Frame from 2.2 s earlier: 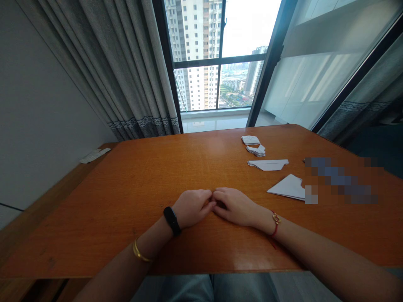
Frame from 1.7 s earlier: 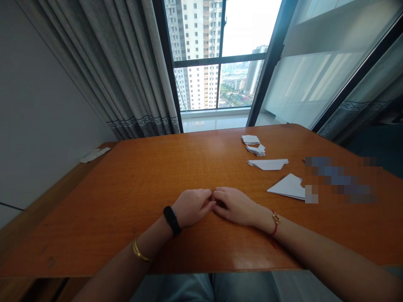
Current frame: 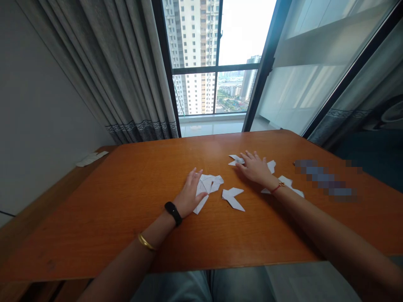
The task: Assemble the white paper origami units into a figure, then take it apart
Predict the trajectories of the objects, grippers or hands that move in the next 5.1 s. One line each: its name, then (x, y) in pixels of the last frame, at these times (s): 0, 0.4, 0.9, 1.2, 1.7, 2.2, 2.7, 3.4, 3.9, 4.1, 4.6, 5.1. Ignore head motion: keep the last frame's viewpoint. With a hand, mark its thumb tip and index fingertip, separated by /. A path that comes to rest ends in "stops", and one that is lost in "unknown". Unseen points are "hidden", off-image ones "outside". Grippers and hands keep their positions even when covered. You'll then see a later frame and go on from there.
left hand: (206, 192)/(202, 171) (215, 209)/(211, 179) (208, 190)/(203, 170) (215, 204)/(207, 176) (212, 215)/(208, 173) (208, 165)/(204, 153) (210, 194)/(198, 169) (221, 195)/(219, 171) (169, 156)/(160, 147) (183, 157)/(182, 145) (188, 161)/(187, 158) (171, 154)/(169, 148)
right hand: (235, 165)/(235, 159) (232, 168)/(236, 160) (232, 181)/(229, 162) (274, 190)/(270, 180) (235, 172)/(233, 165) (213, 190)/(216, 167) (220, 183)/(211, 174) (229, 171)/(227, 162) (223, 179)/(219, 175) (219, 190)/(212, 187) (212, 205)/(205, 203) (213, 200)/(206, 200)

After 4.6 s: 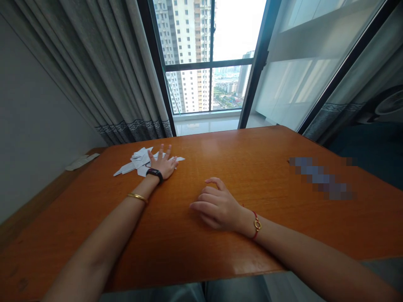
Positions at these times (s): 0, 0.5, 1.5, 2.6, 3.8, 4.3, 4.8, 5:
left hand: (179, 162)/(178, 159) (160, 155)/(158, 149) (203, 207)/(197, 211) (201, 209)/(200, 213) stops
right hand: (200, 210)/(193, 208) (202, 205)/(195, 205) (202, 205)/(211, 208) stops

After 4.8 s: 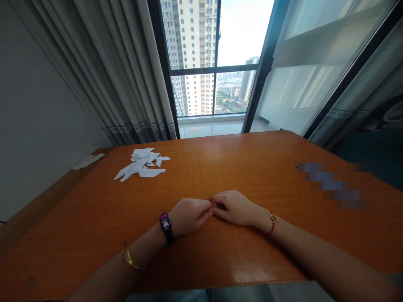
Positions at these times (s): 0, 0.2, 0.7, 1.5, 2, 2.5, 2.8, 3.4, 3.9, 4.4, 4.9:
white boat-shaped origami piece: (150, 173) (150, 173) (150, 173) (150, 173) (150, 173) (150, 173) (150, 173) (150, 173) (150, 173) (164, 184) (206, 199)
white boat-shaped origami piece: (127, 172) (127, 172) (127, 172) (127, 172) (127, 172) (127, 172) (127, 172) (127, 172) (130, 174) (132, 176) (172, 187)
small white V-shaped origami piece: (161, 160) (161, 160) (161, 160) (161, 160) (161, 160) (161, 160) (161, 160) (161, 160) (161, 160) (178, 167) (222, 172)
left hand: (212, 213)/(209, 215) (211, 213)/(208, 215) (211, 213)/(208, 215) (210, 213)/(206, 217) (209, 213)/(206, 217) (210, 215)/(207, 218) (209, 215)/(208, 218) (210, 212)/(205, 217) (158, 157)/(148, 149) (171, 170)/(166, 158) (183, 156)/(177, 150)
right hand: (213, 210)/(218, 211) (212, 210)/(218, 212) (212, 210)/(219, 211) (211, 211)/(218, 211) (210, 211)/(216, 211) (211, 211)/(216, 212) (211, 214)/(216, 212) (211, 211)/(216, 212) (208, 207)/(214, 210) (209, 207)/(215, 210) (206, 212)/(209, 179)

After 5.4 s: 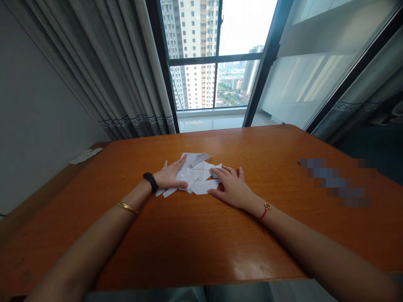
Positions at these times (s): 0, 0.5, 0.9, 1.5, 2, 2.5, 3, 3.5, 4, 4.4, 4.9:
white boat-shaped origami piece: (204, 187) (224, 188) (225, 188) (228, 195) stops
white triangular origami piece: hidden hidden hidden (206, 182) (188, 170) (184, 171) (185, 171) (204, 195) (206, 185) (184, 168) (175, 166)
white triangular origami piece: hidden (222, 158) (217, 162) (214, 163) (216, 161) (213, 163) (210, 163) (206, 189) (209, 181) (190, 168) (182, 164)
white boat-shaped origami piece: (167, 191) hidden hidden hidden hidden (164, 200) stops
left hand: (188, 184)/(187, 156) (199, 192)/(188, 158) (202, 188)/(200, 170) (198, 183)/(177, 152) (188, 174)/(191, 171) (181, 174)/(183, 175) (182, 173)/(184, 175) (198, 179)/(208, 198) (207, 193)/(210, 187) (190, 174)/(188, 184) (183, 171)/(182, 180)
right hand: (210, 191)/(211, 170) (231, 170)/(228, 157) (222, 165)/(225, 162) (221, 174)/(224, 174) (222, 166)/(222, 161) (220, 165)/(217, 156) (218, 161)/(216, 158) (212, 190)/(209, 179) (214, 184)/(216, 163) (214, 172)/(212, 169) (213, 181)/(206, 172)

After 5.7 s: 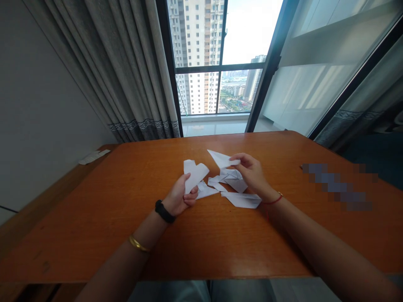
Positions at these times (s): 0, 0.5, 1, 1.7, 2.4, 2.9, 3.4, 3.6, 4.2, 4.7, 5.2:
white triangular origami piece: (192, 173) (215, 191) (209, 181) (213, 183) (211, 182) (219, 179) (219, 180) (219, 179) (235, 151) (246, 145) (250, 144)
white triangular origami piece: (222, 159) (218, 188) hidden hidden hidden hidden hidden hidden hidden hidden hidden
white square origami piece: (236, 180) (236, 180) (236, 180) (236, 180) (236, 180) (236, 180) (236, 180) (236, 180) (236, 180) (236, 180) (225, 181)
left hand: (192, 174)/(199, 183) (213, 193)/(209, 204) (211, 188)/(207, 175) (212, 193)/(211, 179) (208, 189)/(199, 170) (212, 186)/(211, 184) (213, 193)/(210, 203) (211, 190)/(209, 200) (205, 183)/(205, 178) (209, 190)/(209, 183) (209, 187)/(208, 181)
right hand: (233, 162)/(231, 161) (221, 173)/(215, 172) (217, 184)/(216, 184) (213, 190)/(212, 189) (217, 181)/(217, 183) (219, 178)/(219, 183) (221, 179)/(221, 175) (221, 179)/(223, 176) (239, 151)/(241, 155) (251, 145)/(258, 144) unknown

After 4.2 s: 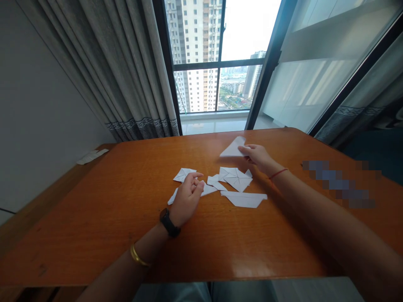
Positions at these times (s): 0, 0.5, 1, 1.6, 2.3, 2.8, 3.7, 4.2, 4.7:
white triangular origami piece: (234, 149) (246, 143) (250, 142) stops
white square origami piece: (240, 180) (240, 180) (228, 181) (209, 182) (213, 186) (203, 179) (172, 161) (166, 162) (185, 170)
white square origami piece: (227, 174) (227, 174) (227, 174) (231, 176) (214, 182) (202, 178) (172, 160) (167, 161) (186, 169)
white square origami piece: (184, 174) (184, 174) (184, 174) (184, 174) (184, 174) (184, 174) (184, 174) (186, 178) (217, 152)
left hand: (204, 183)/(204, 178) (208, 189)/(208, 183) (208, 187)/(208, 181) (211, 186)/(211, 183) (207, 181)/(211, 179) (199, 177)/(200, 174) (168, 162)/(170, 162) (164, 163)/(166, 163) (183, 167)/(183, 168)
right hand: (239, 149)/(241, 154) (251, 143)/(258, 141) unknown

